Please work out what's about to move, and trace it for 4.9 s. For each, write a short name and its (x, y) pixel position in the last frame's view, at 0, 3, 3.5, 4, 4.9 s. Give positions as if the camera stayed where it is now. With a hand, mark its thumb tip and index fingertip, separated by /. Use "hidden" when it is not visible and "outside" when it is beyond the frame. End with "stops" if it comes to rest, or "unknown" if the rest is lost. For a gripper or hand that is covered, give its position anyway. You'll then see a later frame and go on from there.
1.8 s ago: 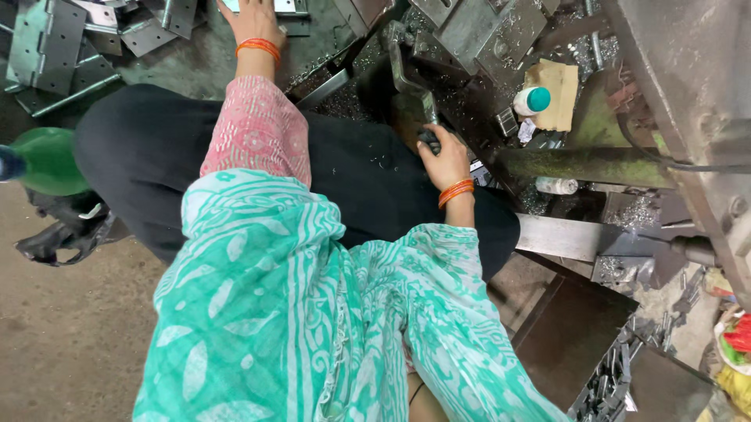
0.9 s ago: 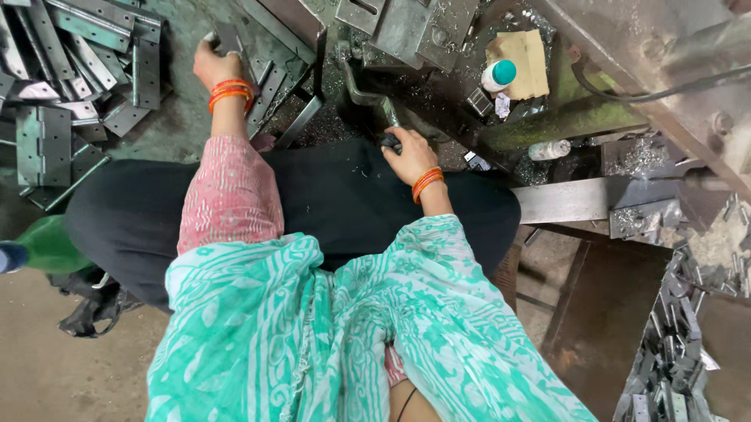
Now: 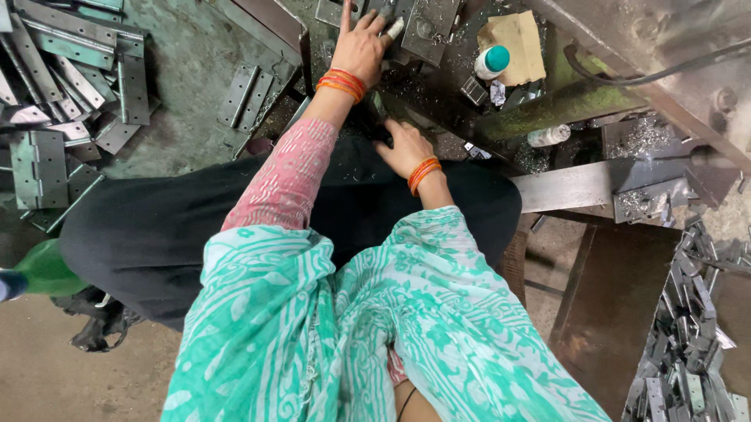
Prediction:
metal crank handle with black grip: (375, 105) (380, 123) (381, 103) (380, 101) (388, 111)
right hand: (377, 146)/(384, 125) (373, 165)/(373, 143) (381, 138)/(389, 117) (378, 129)/(389, 110) (391, 63)/(396, 42)

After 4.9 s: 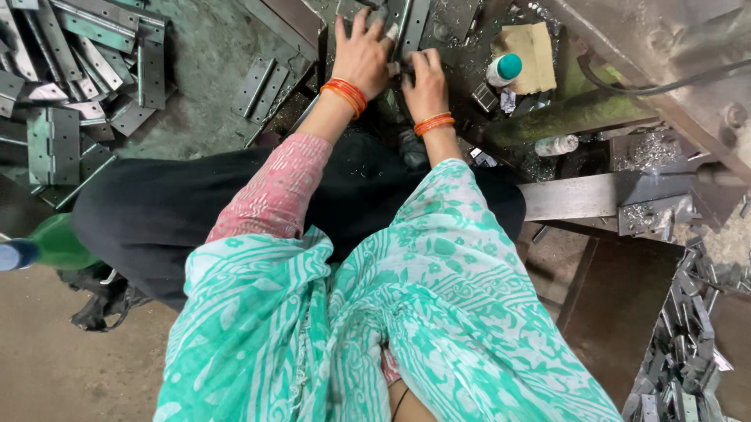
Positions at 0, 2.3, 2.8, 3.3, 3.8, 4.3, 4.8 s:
metal crank handle with black grip: (397, 117) (393, 115) (388, 127) (388, 95) (390, 95) (378, 98) (373, 100)
steel hinge: (261, 89) (261, 89) (261, 89) (261, 89) (253, 70) (284, 15) (414, 22)
right hand: (403, 71)/(409, 51) (393, 153)/(398, 131) (376, 168)/(378, 145) (394, 141)/(399, 123) (395, 139)/(399, 121) (377, 145)/(383, 126) (369, 149)/(374, 128)

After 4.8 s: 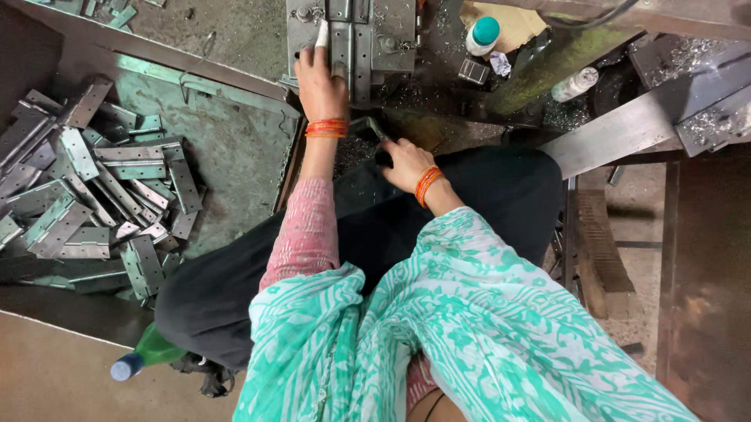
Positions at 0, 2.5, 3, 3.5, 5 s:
metal crank handle with black grip: (370, 123) (388, 121) (390, 138) (385, 125) (376, 123)
right hand: (384, 170)/(382, 147) (403, 157)/(401, 133) (398, 180)/(392, 159) (396, 156)/(396, 133) (409, 40)/(418, 22)

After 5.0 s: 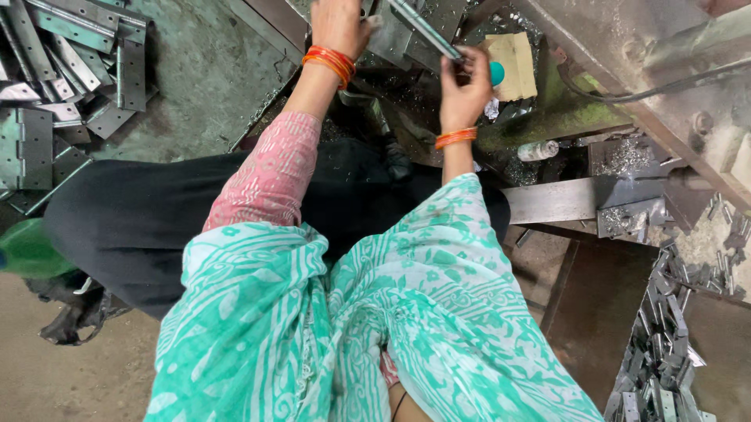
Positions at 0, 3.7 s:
metal crank handle with black grip: (375, 111) (374, 132)
right hand: (437, 52)/(452, 41) (367, 172)/(369, 149)

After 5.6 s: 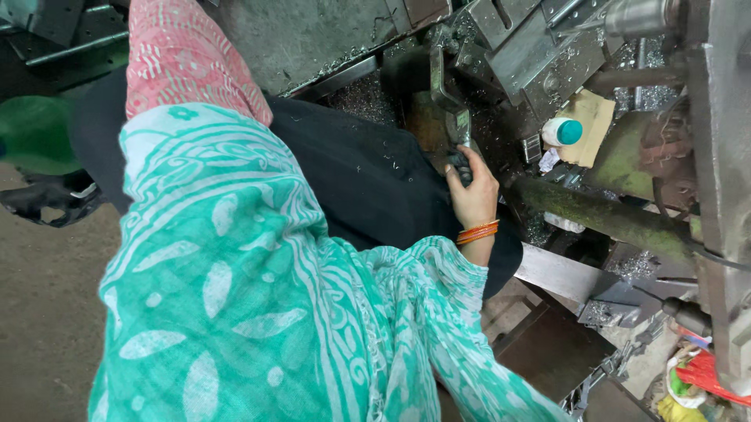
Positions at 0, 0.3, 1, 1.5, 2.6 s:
steel hinge: hidden hidden hidden outside (512, 45)
right hand: (449, 167)/(462, 147) (448, 164)/(461, 144) (451, 156)/(464, 137) (445, 155)/(457, 136) (425, 157)/(444, 140)

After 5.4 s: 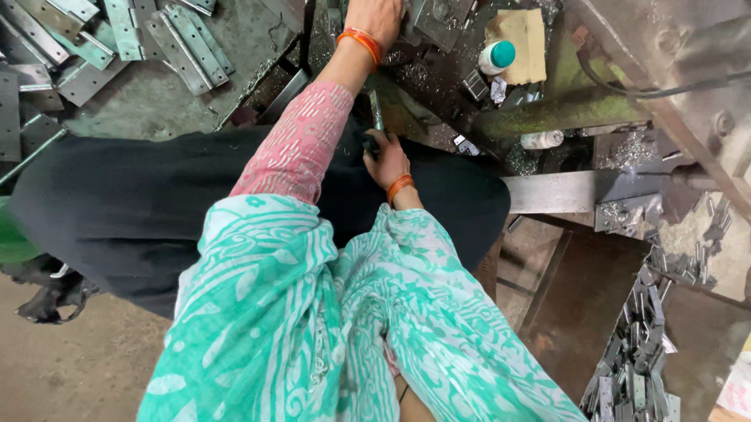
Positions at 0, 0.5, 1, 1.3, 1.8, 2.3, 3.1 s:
metal crank handle with black grip: (375, 108) (374, 110) (380, 101) (374, 94) (378, 88) (378, 85) (381, 81)
steel hinge: hidden hidden hidden outside outside (396, 7) outside
right hand: (364, 150)/(367, 127) (365, 152)/(371, 126) (368, 142)/(373, 117) (368, 134)/(371, 111) (370, 128)/(378, 107) (373, 118)/(381, 102) (461, 19)/(475, 16)

